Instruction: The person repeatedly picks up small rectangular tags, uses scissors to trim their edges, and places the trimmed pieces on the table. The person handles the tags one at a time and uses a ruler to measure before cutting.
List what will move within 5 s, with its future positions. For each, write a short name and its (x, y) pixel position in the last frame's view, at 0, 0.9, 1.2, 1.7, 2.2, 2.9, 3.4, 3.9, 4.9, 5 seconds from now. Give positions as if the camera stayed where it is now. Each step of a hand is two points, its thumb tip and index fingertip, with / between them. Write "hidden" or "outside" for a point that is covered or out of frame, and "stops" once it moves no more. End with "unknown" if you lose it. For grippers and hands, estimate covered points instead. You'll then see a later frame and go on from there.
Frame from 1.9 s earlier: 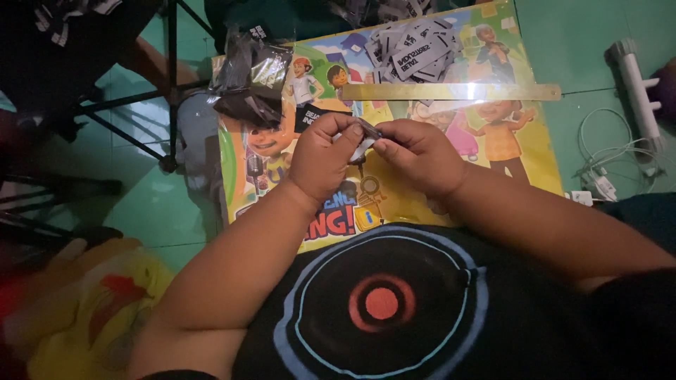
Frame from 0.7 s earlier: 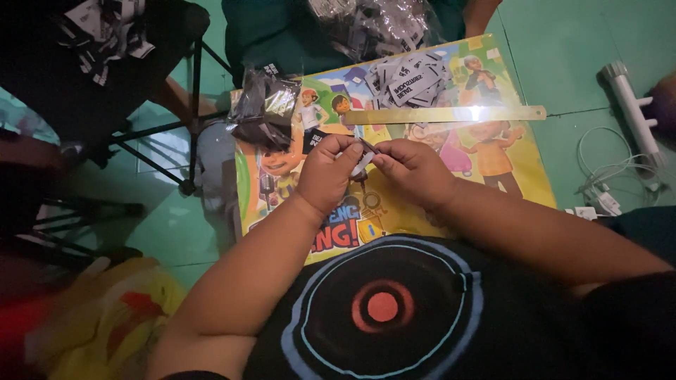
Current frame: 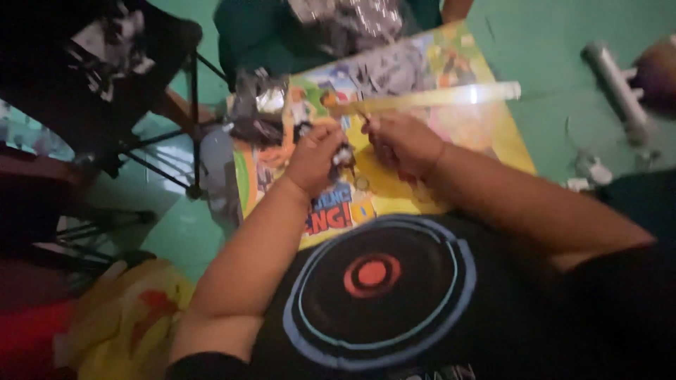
small thread snips: (365, 118) (373, 135) (371, 139) (404, 71) (380, 127) (376, 131) (372, 135) (376, 131) (364, 135) (363, 137)
black and white fabric tag: (342, 154) (354, 156) (355, 158) (380, 92) (393, 89) stops
black and white fabric tag: (304, 131) (304, 131) (304, 131) (304, 131) (335, 138) (340, 138) (342, 140) (348, 160) stops
left hand: (345, 131)/(347, 138) (354, 144)/(354, 140) (351, 144)/(353, 143) (347, 147)/(349, 145) (338, 147)/(330, 139) (331, 135)/(331, 130) (338, 141)/(337, 143) (342, 140)/(347, 152) (355, 144)/(357, 144) (355, 145)/(356, 143)
right hand: (367, 120)/(372, 139) (360, 151)/(363, 143) (358, 151)/(359, 145) (392, 81)/(389, 90) (372, 137)/(371, 126) (367, 142)/(369, 126) (370, 142)/(365, 133) (374, 136)/(368, 131) (375, 133)/(364, 133) (374, 136)/(364, 135)

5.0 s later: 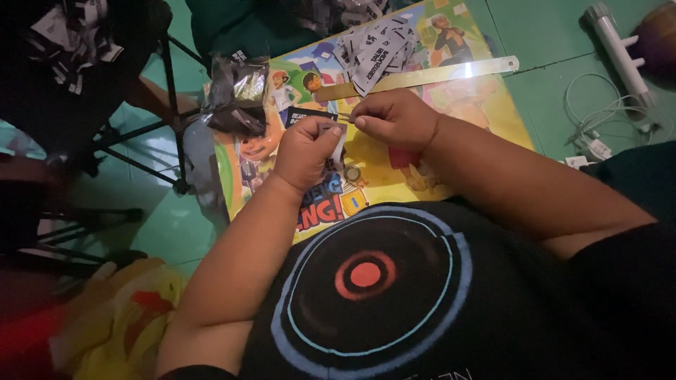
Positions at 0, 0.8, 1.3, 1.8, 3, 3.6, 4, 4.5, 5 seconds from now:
right hand: (359, 115)/(348, 115) (358, 112)/(349, 114) (355, 120)/(346, 118) (356, 124)/(347, 121) (353, 129)/(345, 122) (353, 123)/(346, 119) (354, 124)/(346, 119) (356, 131)/(355, 128) (354, 131)/(355, 129)

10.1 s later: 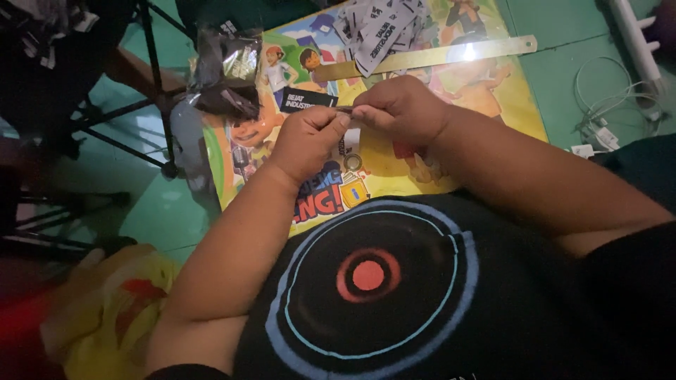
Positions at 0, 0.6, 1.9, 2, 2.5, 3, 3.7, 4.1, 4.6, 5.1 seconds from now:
small thread snips: (350, 109) (377, 104) (370, 76) (359, 120) (349, 96) (362, 111) (381, 73) (376, 74) (381, 72) (372, 83)
black and white fabric tag: (349, 134) (351, 118) (387, 47) stops
black and white fabric tag: (308, 100) (308, 100) hidden hidden (317, 109) (338, 142) (344, 107) (337, 102) (337, 102) (342, 119)
left hand: (346, 113)/(349, 121) (326, 110)/(334, 116) (316, 100)/(309, 102) (314, 100)/(312, 102) (301, 100)/(312, 103) (343, 124)/(348, 115) (332, 109)/(332, 111) (319, 101)/(321, 98) (315, 96)/(317, 93) (341, 123)/(330, 95)
right hand: (355, 111)/(350, 110) (366, 114)/(364, 110) (358, 88)/(353, 76) (348, 131)/(344, 109) (359, 98)/(348, 97) (352, 121)/(348, 115) (367, 94)/(364, 97) (367, 97)/(362, 99) (364, 95)/(361, 96) (363, 105)/(365, 109)

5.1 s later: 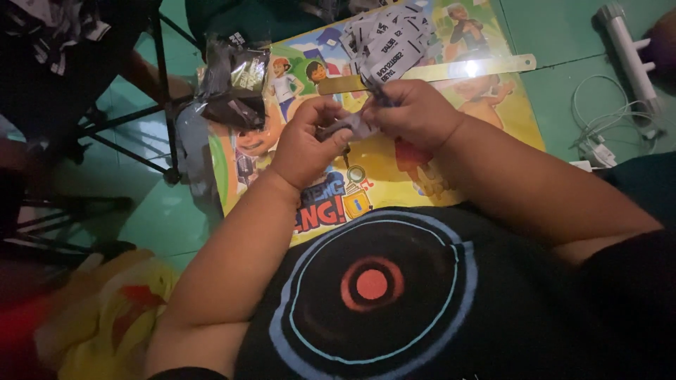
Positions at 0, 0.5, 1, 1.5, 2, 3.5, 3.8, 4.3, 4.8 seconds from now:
small thread snips: (378, 93) (364, 101) (351, 115) (354, 122) (353, 124) (394, 79) (381, 90) (386, 85) (425, 35)
black and white fabric tag: (348, 128) (340, 131) (338, 136) (341, 138) (341, 140) (352, 117) (341, 114) (343, 114) (376, 50)
left hand: (347, 131)/(336, 104) (333, 115)/(335, 115) (332, 114)/(334, 111) (336, 119)/(339, 118) (337, 120)/(339, 121) (341, 124)/(339, 116) (323, 110)/(324, 109) (324, 110)/(324, 111) (281, 105)/(280, 93)
right hand: (368, 114)/(370, 118) (370, 104)/(359, 117) (366, 117)/(348, 119) (360, 129)/(348, 127) (359, 127)/(349, 125) (381, 98)/(385, 100) (377, 110)/(371, 112) (377, 105)/(377, 110) (406, 50)/(415, 58)

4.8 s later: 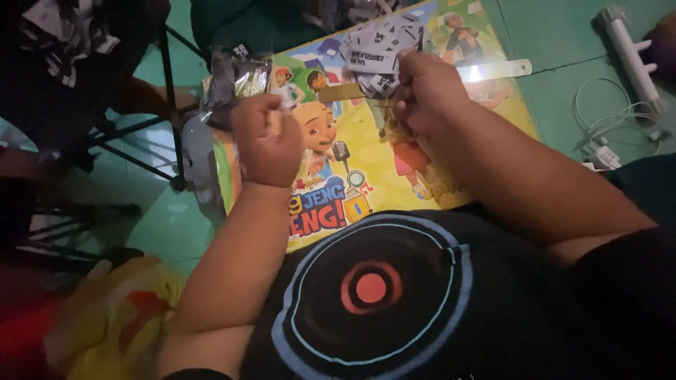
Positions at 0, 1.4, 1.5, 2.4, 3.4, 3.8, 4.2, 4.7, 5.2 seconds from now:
small thread snips: (419, 44) hidden hidden hidden hidden hidden hidden hidden (365, 150)
clear plastic bag of black tags: (239, 82) (316, 118) (320, 130) (318, 116) (282, 96) (269, 95) stops
black and white fabric tag: hidden hidden hidden hidden (330, 127) (339, 147) (335, 150) (331, 156) (334, 143)
left hand: (281, 113)/(280, 102) (280, 143)/(291, 115) (285, 149)/(300, 124) (342, 148)/(342, 128) (291, 105)/(275, 86) (333, 151)/(338, 134) (325, 152)/(321, 151) (343, 163)/(328, 140) (328, 151)/(329, 130)
right hand: (402, 59)/(410, 66) (360, 117)/(360, 103) (354, 131)/(354, 104) (353, 137)/(347, 130) (352, 133)/(354, 127) (351, 148)/(347, 139) (354, 151)/(348, 143) (355, 161)/(349, 154) (369, 148)/(364, 123)

